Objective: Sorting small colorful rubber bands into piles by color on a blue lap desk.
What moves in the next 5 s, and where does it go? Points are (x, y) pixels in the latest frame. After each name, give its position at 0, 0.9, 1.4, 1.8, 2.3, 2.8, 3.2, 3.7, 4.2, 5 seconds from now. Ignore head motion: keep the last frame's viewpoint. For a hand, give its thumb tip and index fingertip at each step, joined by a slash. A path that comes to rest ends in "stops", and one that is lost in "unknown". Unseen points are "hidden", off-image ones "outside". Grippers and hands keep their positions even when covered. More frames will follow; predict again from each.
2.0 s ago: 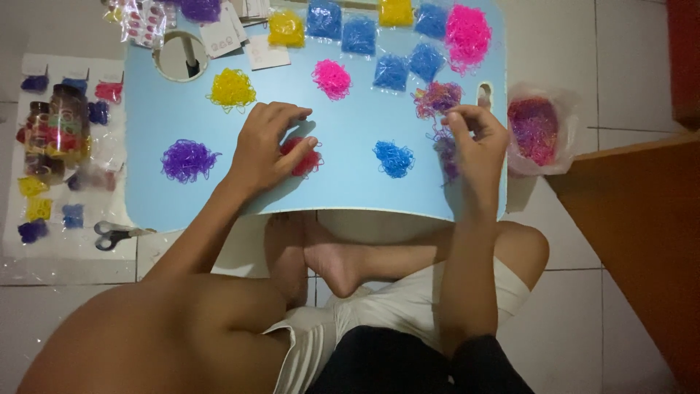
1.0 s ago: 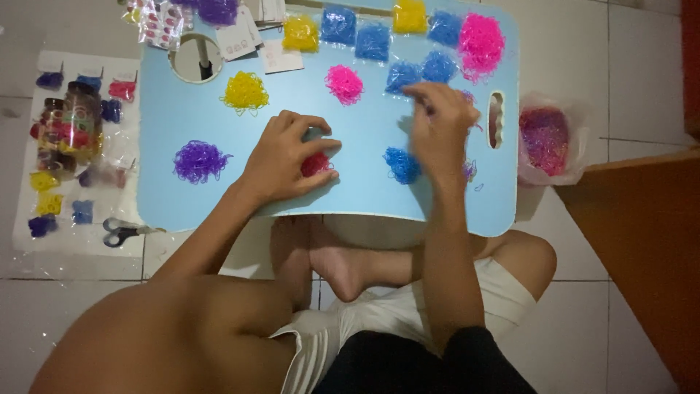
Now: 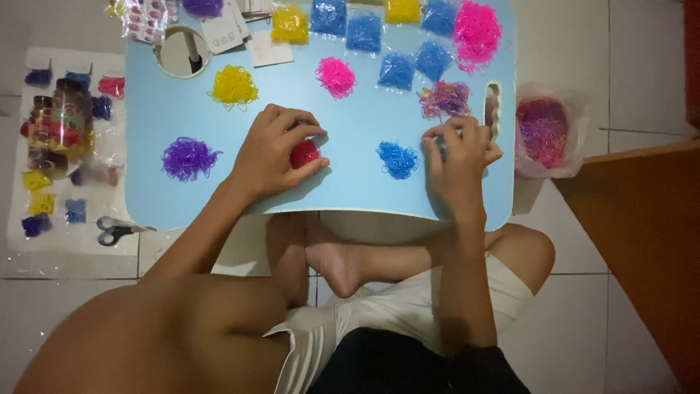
purple rubber band: hidden hidden hidden hidden hidden hidden hidden (445, 147) (395, 143) (215, 113)
left hand: (327, 160)/(324, 133) (330, 166)/(325, 134) (327, 168)/(323, 145) (328, 166)/(324, 144) (297, 129)/(316, 117) (328, 166)/(328, 135) (327, 170)/(327, 141) (328, 171)/(325, 142) (332, 158)/(327, 131) (213, 120)/(210, 120)
right hand: (425, 136)/(424, 137) (370, 159)/(377, 138) (450, 139)/(448, 134) (438, 131)/(445, 130) (410, 133)/(409, 136) (391, 136)/(378, 127) (473, 145)/(463, 136) (443, 150)/(446, 147) (395, 142)/(395, 141) (324, 144)/(331, 133)

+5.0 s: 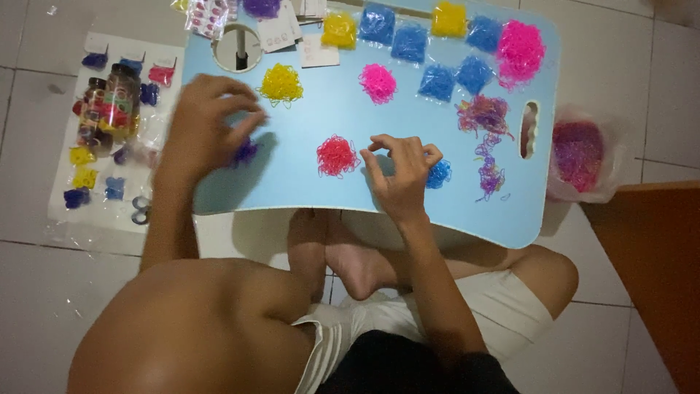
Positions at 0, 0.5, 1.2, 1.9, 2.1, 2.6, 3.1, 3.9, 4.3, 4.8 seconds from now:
yellow rubber band: hidden hidden hidden hidden hidden (480, 145) (363, 136) (287, 73) hidden hidden
left hand: (258, 115)/(255, 116) (254, 140)/(243, 114) (320, 139)/(316, 121) (355, 121)/(355, 119) (356, 122)/(357, 120) (356, 123)/(357, 119) (358, 138)/(362, 131) (290, 76)/(284, 66) (356, 138)/(355, 129) (357, 177)/(357, 152)
right hand: (361, 147)/(369, 137) (363, 148)/(368, 136) (367, 146)/(370, 142) (428, 147)/(427, 146) (484, 157)/(479, 147) (476, 151)/(475, 150) (361, 137)/(363, 132) (393, 134)/(396, 128) (505, 141)/(504, 137) (512, 158)/(507, 153)

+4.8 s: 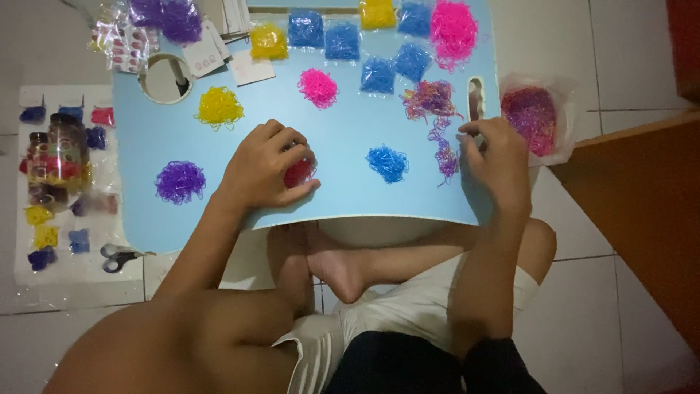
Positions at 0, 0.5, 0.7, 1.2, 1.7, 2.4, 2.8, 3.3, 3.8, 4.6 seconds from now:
right hand: (468, 135)/(463, 130) (458, 153)/(457, 145) (449, 152)/(454, 145) (456, 149)/(456, 152) (468, 148)/(467, 137) (442, 134)/(433, 133) (453, 137)/(447, 127) (449, 135)/(445, 134) (466, 135)/(457, 127) (455, 128)/(455, 122)

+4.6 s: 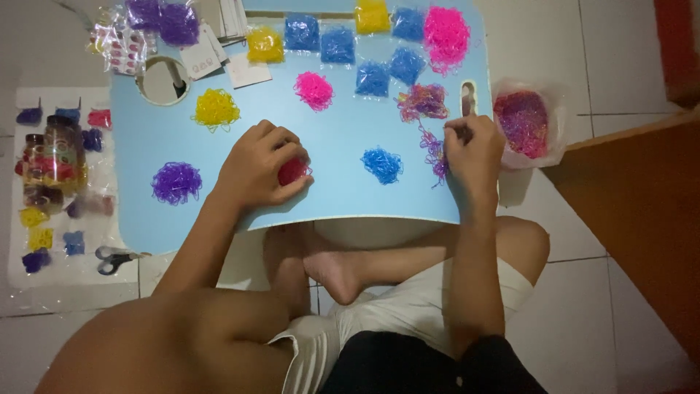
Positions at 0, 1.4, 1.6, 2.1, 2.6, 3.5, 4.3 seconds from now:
right hand: (450, 132)/(449, 126) (443, 139)/(439, 134) (428, 129)/(428, 122) (419, 131)/(419, 129) (412, 126)/(415, 125) (423, 123)/(422, 118) (428, 123)/(424, 128)

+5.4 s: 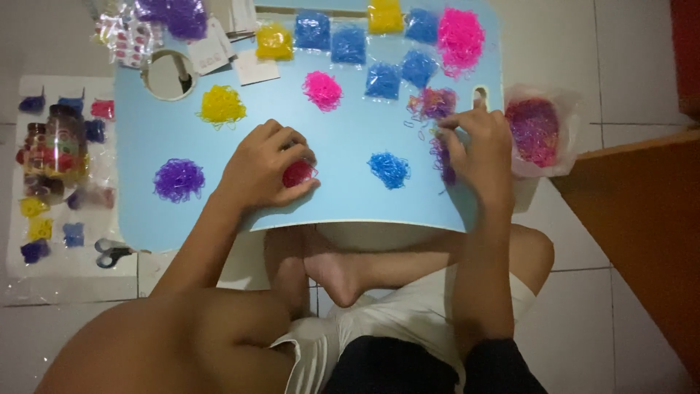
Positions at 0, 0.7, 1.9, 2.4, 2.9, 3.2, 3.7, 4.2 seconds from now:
left hand: (316, 180)/(310, 157) (315, 177)/(310, 154) (307, 178)/(308, 148) (315, 174)/(312, 150) (316, 172)/(314, 145) (319, 167)/(324, 160) (299, 160)/(301, 166) (306, 164)/(302, 160)
right hand: (445, 131)/(442, 128) (433, 123)/(432, 121) (361, 173)/(365, 164) (419, 133)/(423, 130) (371, 145)/(369, 145) (328, 163)/(328, 156) (401, 139)/(397, 134) (412, 128)/(414, 123)

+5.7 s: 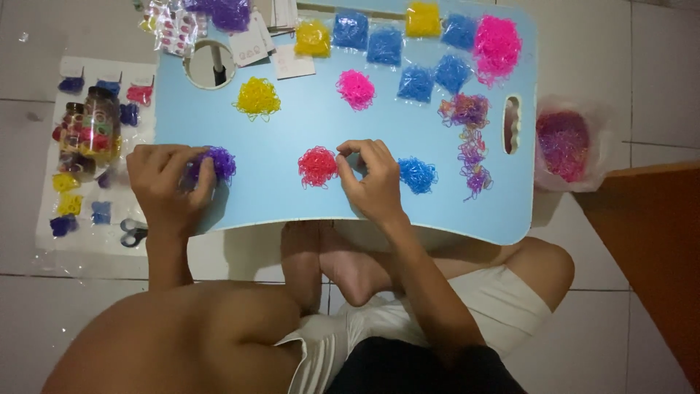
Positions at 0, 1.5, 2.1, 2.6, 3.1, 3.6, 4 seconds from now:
yellow rubber band: hidden hidden (464, 127) (458, 141) (423, 155) (408, 150) (259, 80)
left hand: (206, 151)/(205, 150) (320, 148)/(327, 137) (322, 150)/(327, 139) (377, 160)/(380, 136) (419, 153)/(423, 150) (404, 143)/(405, 144) (258, 79)/(252, 75)
right hand: (339, 156)/(338, 150) (454, 136)/(457, 131) (466, 132)/(463, 131) (464, 136)/(464, 134) (424, 155)/(429, 152) (413, 157)/(414, 151) (466, 141)/(466, 130)

